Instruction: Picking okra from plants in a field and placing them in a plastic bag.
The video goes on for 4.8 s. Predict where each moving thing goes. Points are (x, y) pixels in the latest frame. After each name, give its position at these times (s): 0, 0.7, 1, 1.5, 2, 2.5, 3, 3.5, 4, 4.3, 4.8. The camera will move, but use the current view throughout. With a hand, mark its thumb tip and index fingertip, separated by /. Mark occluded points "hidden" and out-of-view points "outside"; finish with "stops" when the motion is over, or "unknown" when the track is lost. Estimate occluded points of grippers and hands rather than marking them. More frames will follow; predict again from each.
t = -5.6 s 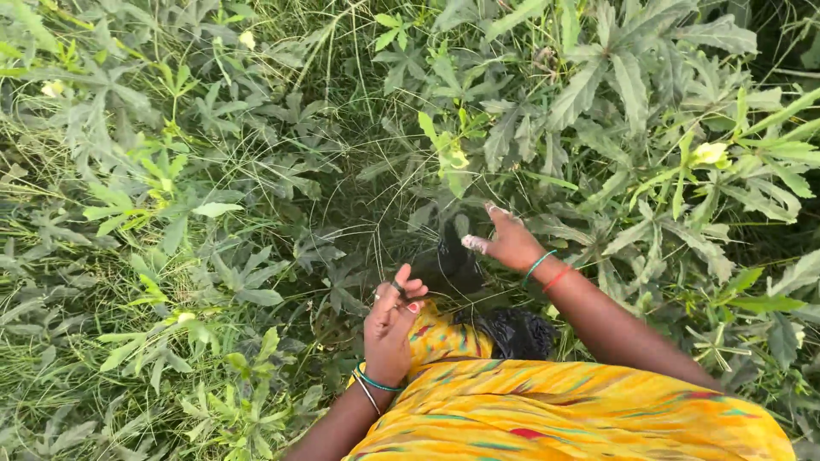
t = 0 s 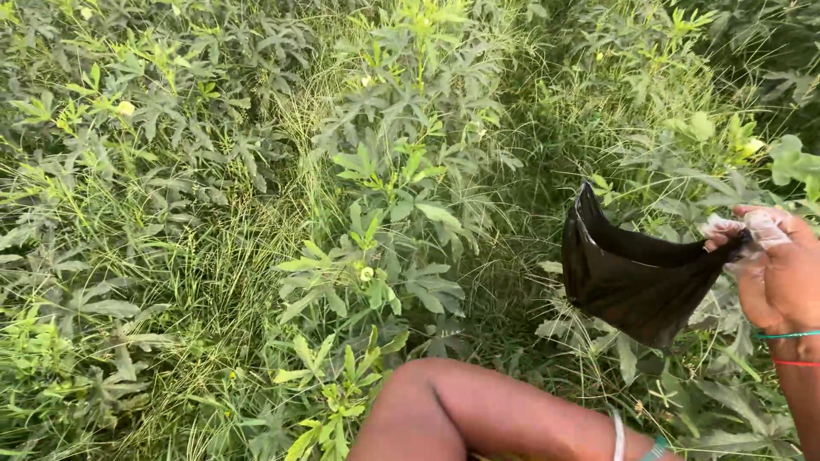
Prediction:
black plastic bag: (637, 279) (449, 291) (431, 326) (457, 313) (474, 276) (528, 240) (562, 185) (562, 175) (537, 149) (511, 120) (453, 110)
left hand: outside (411, 268)/(402, 261) (376, 291)/(386, 292) (394, 296)/(407, 296) (420, 254)/(439, 248) (486, 215)/(491, 216) (522, 158)/(525, 159) (523, 132)/(527, 130) (503, 116)/(505, 116) (484, 109)/(483, 110) (424, 107)/(425, 110)
right hand: (759, 215)/(743, 221) (517, 251)/(506, 247) (483, 285)/(474, 280) (519, 279)/(512, 275) (521, 259)/(515, 254) (632, 221)/(626, 213) (702, 210)/(696, 203) (749, 216)/(742, 209) (700, 184)/(695, 180) (618, 130)/(613, 128) (482, 79)/(480, 68)

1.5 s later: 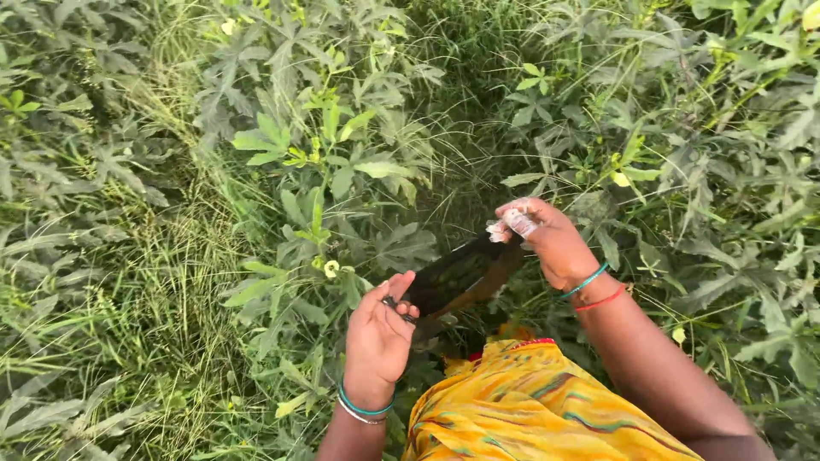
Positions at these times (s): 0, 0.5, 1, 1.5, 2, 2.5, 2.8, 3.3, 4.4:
black plastic bag: (459, 279) (461, 229) (499, 164) (518, 88) (518, 77) (476, 52) (431, 23) (355, 30) (331, 59)
left hand: (383, 288)/(396, 281) (395, 231)/(411, 213) (447, 153)/(449, 151) (468, 70)/(468, 69) (461, 36)/(462, 30) (423, 21)/(424, 20) (394, 18)/(393, 20) (318, 38)/(321, 40) (296, 58)/(301, 61)
right hand: (513, 217)/(502, 214) (500, 189)/(490, 186) (592, 103)/(582, 95) (651, 67)/(643, 60) (698, 59)/(688, 53) (641, 37)/(633, 35) outside outside (411, 52)/(415, 40)

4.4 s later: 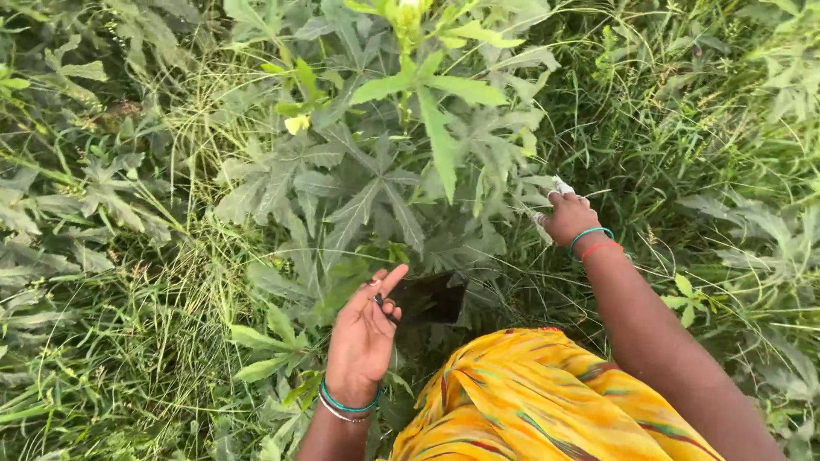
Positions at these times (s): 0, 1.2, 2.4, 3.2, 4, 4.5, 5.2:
black plastic bag: (427, 301) (517, 260) (749, 158) (771, 205) (791, 162) (731, 32) outside
left hand: (373, 286)/(380, 278) (467, 232)/(477, 226) (726, 135)/(700, 133) (751, 182)/(710, 155) (791, 138)/(746, 98) (730, 22)/outside outside
right hand: (537, 220)/(549, 198) (667, 225)/(696, 216) (711, 264)/(725, 257) (797, 265)/outside (811, 216)/outside (811, 109)/outside outside

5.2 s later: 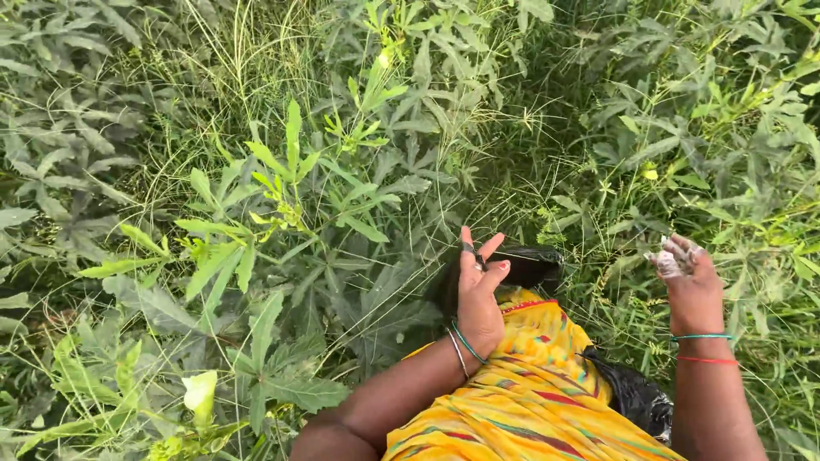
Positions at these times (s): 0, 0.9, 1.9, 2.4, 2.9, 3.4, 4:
black plastic bag: (512, 271) (583, 148) (611, 125) (608, 122) (611, 112) (613, 93) (487, 45)
left hand: (503, 268)/(467, 228) (553, 144)/(512, 134) (587, 114)/(546, 105) (585, 109)/(539, 107) (590, 104)/(547, 98) (575, 69)/(540, 70) (458, 28)/(440, 43)
right hand: (663, 260)/(675, 238) (689, 166)/(692, 153) (704, 161)/(721, 151) (663, 176)/(662, 162) (663, 175)/(663, 157) (680, 130)/(689, 111) (546, 32)/(548, 16)

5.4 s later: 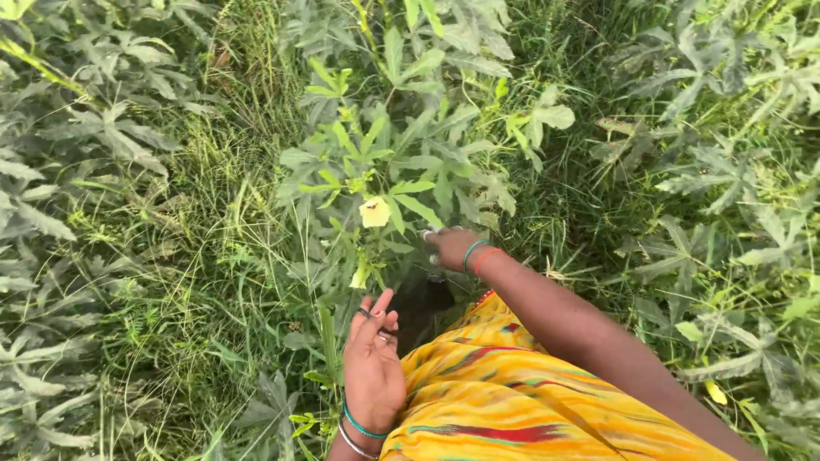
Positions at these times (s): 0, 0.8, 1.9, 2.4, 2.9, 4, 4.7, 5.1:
black plastic bag: (420, 305) (506, 222) (675, 68) (645, 119) (652, 70) (521, 79) (421, 84) (390, 105)
left hand: (376, 315)/(371, 299) (458, 214)/(450, 209) (650, 63)/(604, 44) (626, 97)/(574, 83) (632, 39)/(574, 25) (489, 42)/(446, 41) (383, 73)/(376, 78) (345, 97)/(337, 102)
right hand: (434, 261)/(424, 235) (612, 192)/(604, 180) (776, 75)/(786, 59) (726, 82)/(749, 59) (623, 128)/(629, 78) (561, 59)/(549, 47) outside outside

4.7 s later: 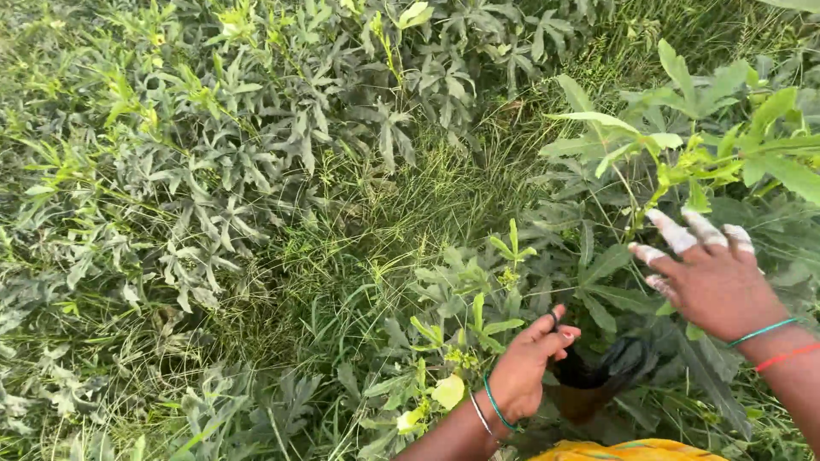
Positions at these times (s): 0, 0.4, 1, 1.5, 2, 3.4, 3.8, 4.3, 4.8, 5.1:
black plastic bag: (596, 374) (554, 347) (606, 302) (625, 296) (621, 294) outside outside outside outside outside
left hand: (566, 334)/(567, 313) (521, 305)/(519, 288) (582, 284)/(579, 268) (599, 276)/(601, 261) (587, 265)/(593, 253) outside/(813, 261) outside outside outside outside
right hand: (655, 280)/(636, 244) (766, 283)/(757, 265) (732, 231)/(743, 199) (709, 268)/(719, 243) (683, 258)/(692, 244) outside outside outside outside outside

